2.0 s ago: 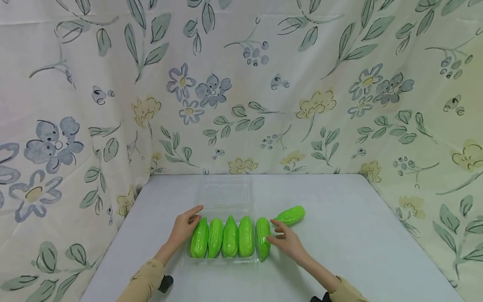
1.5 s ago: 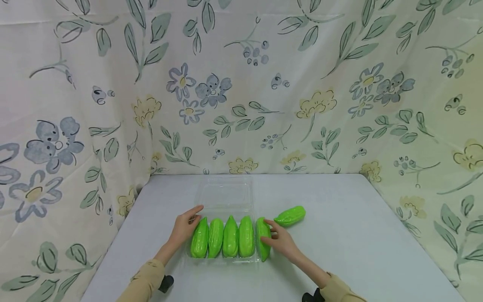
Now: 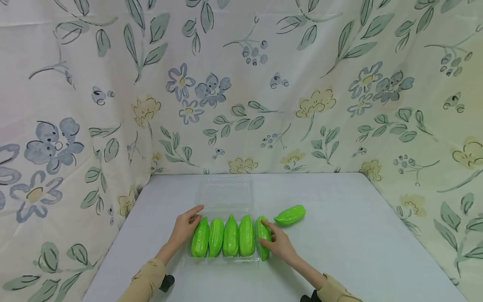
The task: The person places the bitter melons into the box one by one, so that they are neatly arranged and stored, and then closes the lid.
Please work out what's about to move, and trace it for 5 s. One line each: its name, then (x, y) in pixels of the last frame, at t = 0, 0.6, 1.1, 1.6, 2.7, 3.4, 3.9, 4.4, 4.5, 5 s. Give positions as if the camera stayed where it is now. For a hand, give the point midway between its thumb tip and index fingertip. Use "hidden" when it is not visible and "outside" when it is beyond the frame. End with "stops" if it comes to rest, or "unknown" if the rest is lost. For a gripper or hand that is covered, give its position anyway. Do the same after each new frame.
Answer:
green bitter melon: (263, 237) (265, 239) (269, 238) (273, 233) (262, 227) (251, 228) (243, 231) (236, 231) (235, 231) (227, 231)
right hand: (260, 232) (263, 232) (268, 231) (272, 226) (262, 220) (251, 220) (243, 222) (236, 222) (234, 223) (226, 223)

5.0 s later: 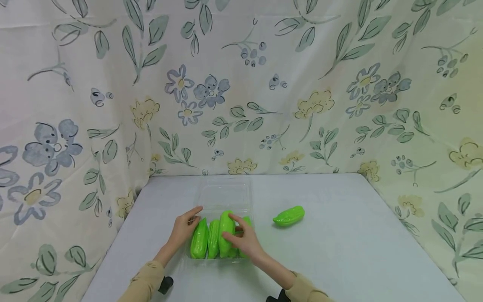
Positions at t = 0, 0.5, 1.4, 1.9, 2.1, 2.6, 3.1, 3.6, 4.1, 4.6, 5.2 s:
green bitter melon: (226, 232) (219, 234) (211, 235) (209, 235) stops
right hand: (225, 224) (219, 225) (208, 228) (206, 226) (205, 225) (205, 226) (207, 228) (208, 228) (215, 224) (226, 221) (242, 221)

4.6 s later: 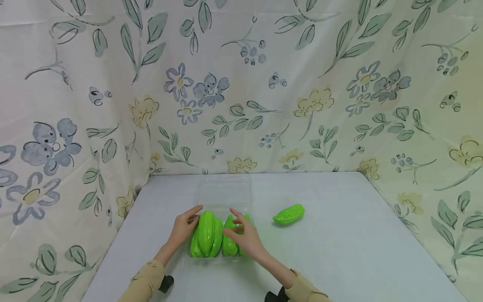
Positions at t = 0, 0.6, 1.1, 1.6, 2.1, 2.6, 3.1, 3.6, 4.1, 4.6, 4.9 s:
right hand: (226, 220) (242, 220) (256, 217) (276, 219) (295, 217) (299, 210) (293, 209) stops

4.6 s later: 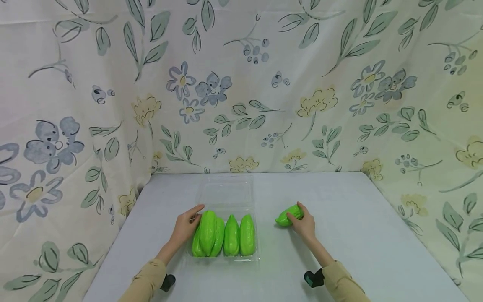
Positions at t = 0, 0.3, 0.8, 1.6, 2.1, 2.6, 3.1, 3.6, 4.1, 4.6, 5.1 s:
green bitter melon: (291, 216) (290, 216) (290, 216) (288, 213) (286, 213) (282, 214) (276, 213) (269, 216) (258, 220) (249, 222) (242, 227)
right hand: (294, 210) (295, 210) (295, 211) (291, 207) (289, 207) (285, 208) (279, 208) (271, 210) (259, 212) (250, 214) (242, 218)

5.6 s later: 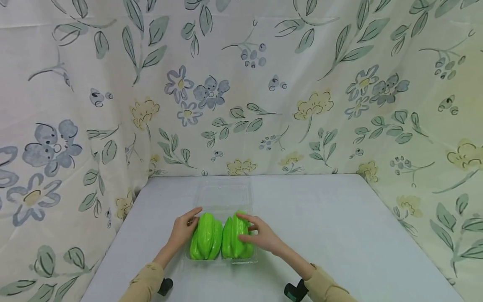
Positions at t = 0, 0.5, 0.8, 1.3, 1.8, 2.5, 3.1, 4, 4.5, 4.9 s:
right hand: (237, 227) (235, 227) (234, 227) (232, 225) (233, 225) (233, 226) (235, 226) (238, 227) (255, 208) (258, 202)

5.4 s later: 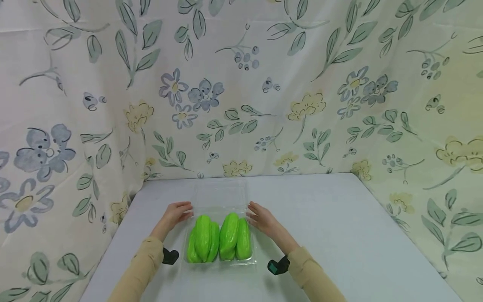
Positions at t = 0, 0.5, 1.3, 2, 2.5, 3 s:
green bitter melon: (203, 237) (220, 233) (226, 230) (226, 230) (226, 230) (231, 212)
green bitter melon: (229, 233) (245, 229) (251, 229) (251, 229) (251, 229) (254, 212)
clear plastic clamshell box: (220, 237) (236, 232) (239, 233) (240, 232) (241, 231) (244, 215)
left hand: (189, 206) (200, 206) (201, 221) (203, 261) (205, 256) (214, 238)
right hand: (250, 205) (265, 199) (268, 216) (278, 224) (275, 257) (273, 235)

